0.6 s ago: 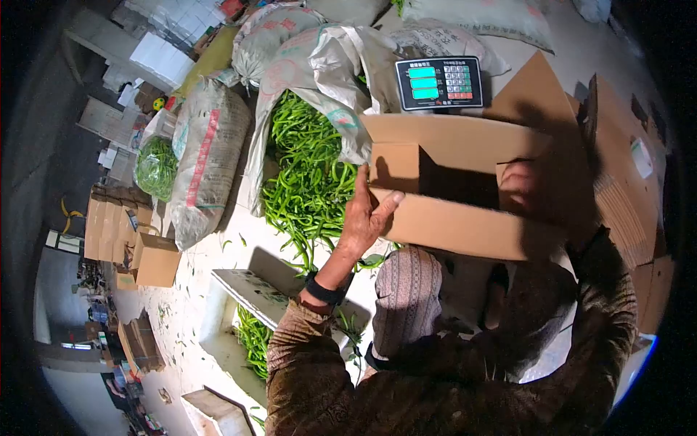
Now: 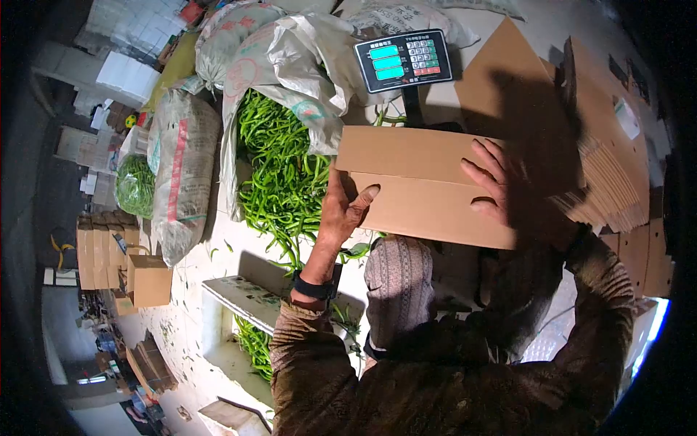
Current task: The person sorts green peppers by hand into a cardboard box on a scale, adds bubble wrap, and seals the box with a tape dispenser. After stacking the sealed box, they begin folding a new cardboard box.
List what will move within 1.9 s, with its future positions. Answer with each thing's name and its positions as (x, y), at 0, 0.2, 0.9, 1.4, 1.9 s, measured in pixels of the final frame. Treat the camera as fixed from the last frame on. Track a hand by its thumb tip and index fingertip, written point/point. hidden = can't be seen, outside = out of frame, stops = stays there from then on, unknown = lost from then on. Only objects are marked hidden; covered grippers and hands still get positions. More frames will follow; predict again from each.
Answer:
brown cardboard box: (430, 183) (429, 181) (441, 181) (436, 185) (457, 190)
left hand: (373, 188)/(332, 159) (349, 161)/(323, 136) (378, 138)/(367, 126) (381, 138)/(370, 124) (403, 144)/(396, 126)
right hand: (478, 202)/(471, 158) (478, 203)/(469, 161) (514, 143)/(519, 133) (504, 151)/(518, 134) (552, 212)/(553, 204)

